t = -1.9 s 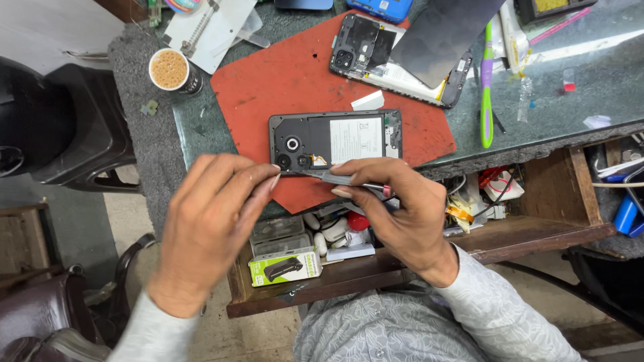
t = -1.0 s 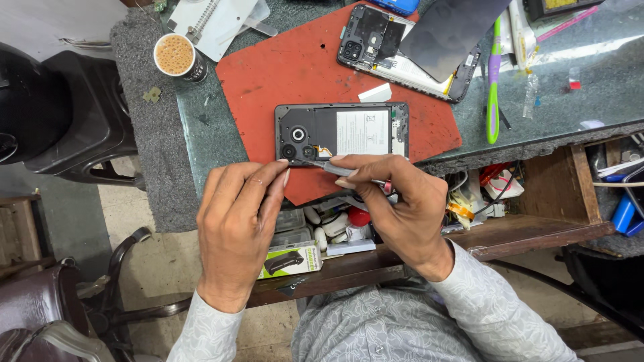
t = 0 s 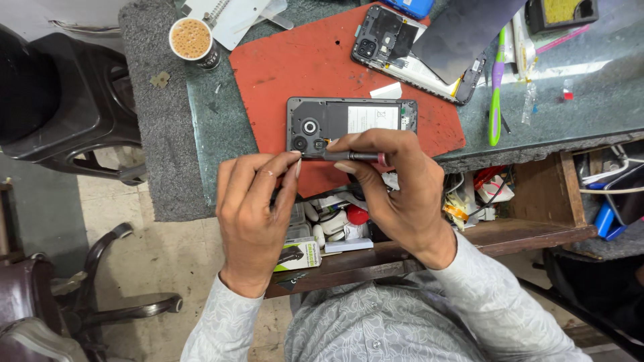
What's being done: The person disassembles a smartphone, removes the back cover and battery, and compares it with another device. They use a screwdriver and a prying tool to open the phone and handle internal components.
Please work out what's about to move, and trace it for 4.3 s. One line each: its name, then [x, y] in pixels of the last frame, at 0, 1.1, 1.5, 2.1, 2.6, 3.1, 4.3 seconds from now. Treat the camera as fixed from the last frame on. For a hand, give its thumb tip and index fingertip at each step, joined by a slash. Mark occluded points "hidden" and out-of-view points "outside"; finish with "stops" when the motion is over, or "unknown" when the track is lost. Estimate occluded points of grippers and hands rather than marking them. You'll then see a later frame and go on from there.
silver screwdriver with red cap: [350, 156] hidden hidden [317, 123] [342, 121] [345, 128] hidden
left hand: [296, 166]/[293, 153] [260, 183]/[255, 168] [269, 167]/[270, 176] [301, 167]/[281, 145] [305, 164]/[287, 147] [291, 155]/[285, 155] [288, 157]/[283, 150]
right hand: [348, 158]/[363, 140] [289, 154]/[259, 108] [308, 139]/[266, 117] [322, 134]/[298, 80] [341, 134]/[339, 70] [348, 138]/[340, 88] [321, 146]/[305, 115]

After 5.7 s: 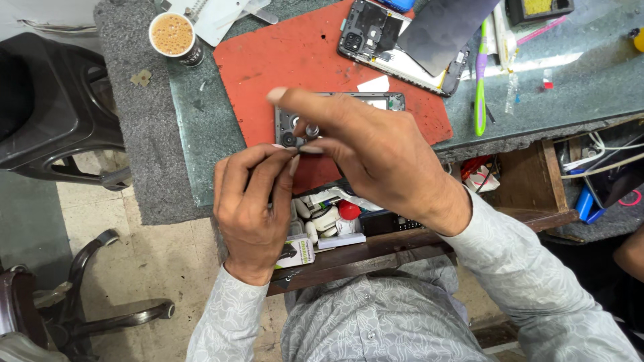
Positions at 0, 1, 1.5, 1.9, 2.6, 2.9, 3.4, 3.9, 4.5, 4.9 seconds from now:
black smartphone with exposed white battery: [339, 118] [339, 118] [339, 118] [339, 118] [347, 125] [343, 131] [344, 130] stops
silver screwdriver with red cap: [312, 132] [517, 78] [545, 67] [541, 63] [521, 95] [529, 108] [465, 119] hidden hidden hidden
left hand: [293, 159]/[286, 152] [348, 86]/[352, 77] unknown
right hand: [326, 142]/[291, 98] [475, 82]/[544, 56] [521, 69]/[549, 69] [524, 66]/[539, 68] [503, 92]/[514, 81] [505, 112]/[519, 98] [472, 129]/[452, 113] [452, 132]/[443, 102] [456, 125]/[428, 88] [464, 129]/[413, 95]

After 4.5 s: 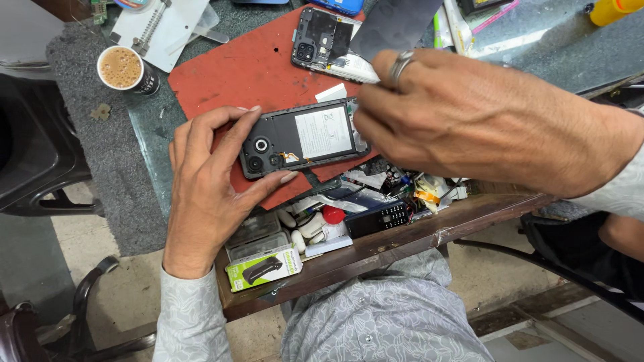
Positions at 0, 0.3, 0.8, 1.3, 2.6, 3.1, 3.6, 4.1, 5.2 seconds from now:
black smartphone with exposed white battery: [305, 138] [307, 135] [320, 131] [317, 126] [310, 137] [310, 137] [316, 157] [307, 131] [294, 122]
left hand: [287, 182]/[257, 110] [287, 181]/[257, 109] [339, 172]/[320, 103] [376, 131]/[371, 117] unknown
right hand: [411, 123]/[377, 89] [419, 126]/[360, 100] [434, 147]/[392, 114] [503, 66]/[495, 59] [514, 44]/[515, 42] [370, 174]/[365, 112] [358, 173]/[342, 119] [364, 126]/[354, 110] [359, 180]/[374, 120]

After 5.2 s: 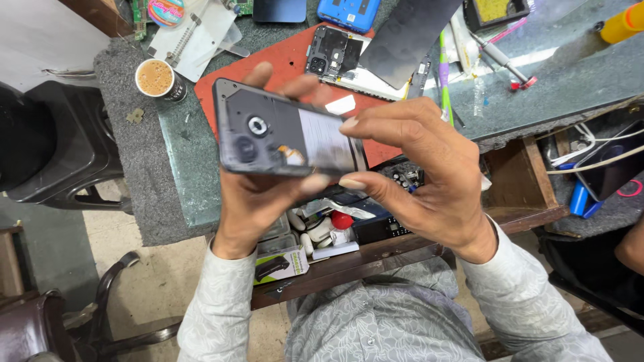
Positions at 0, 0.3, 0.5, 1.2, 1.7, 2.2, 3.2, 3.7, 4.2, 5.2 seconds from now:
black smartphone with exposed white battery: [293, 131] [291, 150] [307, 160] [288, 114] [283, 106] [284, 107] [300, 110] [320, 115] [330, 122] [383, 143]
left hand: [334, 181]/[263, 70] [320, 211]/[270, 91] [334, 185]/[295, 96] [276, 118]/[219, 78] [311, 122]/[220, 52] [320, 120]/[239, 42] [341, 136]/[279, 60] [356, 139]/[311, 80] [348, 152]/[298, 81] [360, 159]/[363, 89]
right hand: [345, 184]/[357, 129] [330, 193]/[339, 145] [334, 213]/[346, 144] [340, 155]/[347, 134] [341, 149]/[336, 133] [341, 156]/[334, 131] [323, 124]/[322, 94] [336, 119]/[345, 98] [375, 152]/[341, 94] [420, 130]/[409, 121]

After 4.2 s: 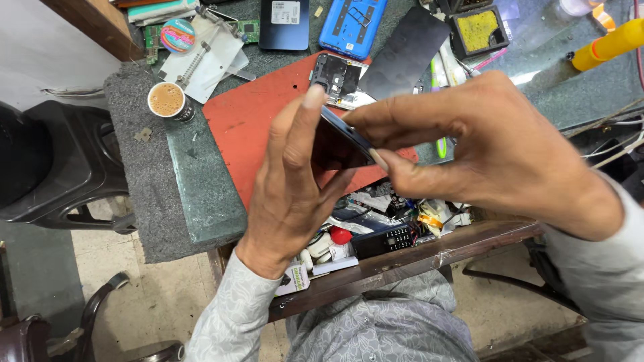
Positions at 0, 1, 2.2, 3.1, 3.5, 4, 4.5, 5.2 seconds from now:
black smartphone with exposed white battery: [340, 141] [392, 160] [315, 129] [329, 137] [314, 135] [297, 134] [296, 135] [286, 136]
left hand: [357, 168]/[320, 105] [367, 175]/[374, 112] [340, 139]/[270, 66] [367, 170]/[320, 94] [347, 162]/[277, 76] [323, 146]/[245, 80] [325, 157]/[243, 85] [309, 156]/[237, 83]
right hand: [386, 167]/[356, 116] [424, 148]/[414, 140] [362, 189]/[360, 171] [347, 142]/[356, 106] [367, 132]/[363, 112] [359, 185]/[352, 170] [358, 182]/[347, 162] [351, 186]/[337, 155]

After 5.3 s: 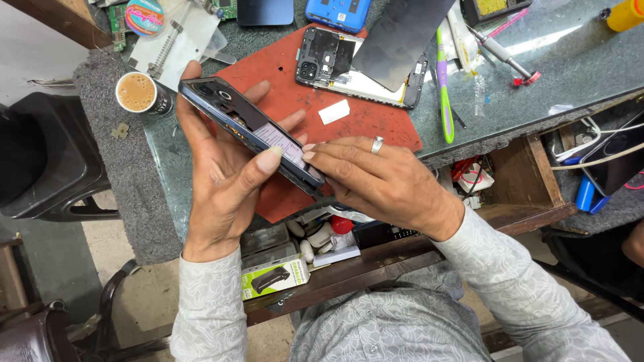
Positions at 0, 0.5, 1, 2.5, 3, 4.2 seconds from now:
black smartphone with exposed white battery: [253, 134] [259, 136] [271, 148] [279, 108] [303, 116] [271, 119]
left hand: [279, 159]/[194, 76] [282, 160]/[203, 73] [289, 168]/[214, 68] [317, 161]/[218, 50] [336, 164]/[252, 57] [316, 162]/[216, 80]
right hand: [334, 183]/[313, 154] [338, 185]/[317, 157] [333, 185]/[321, 167] [349, 139]/[339, 85] [343, 113]/[332, 75] [322, 151]/[302, 90]

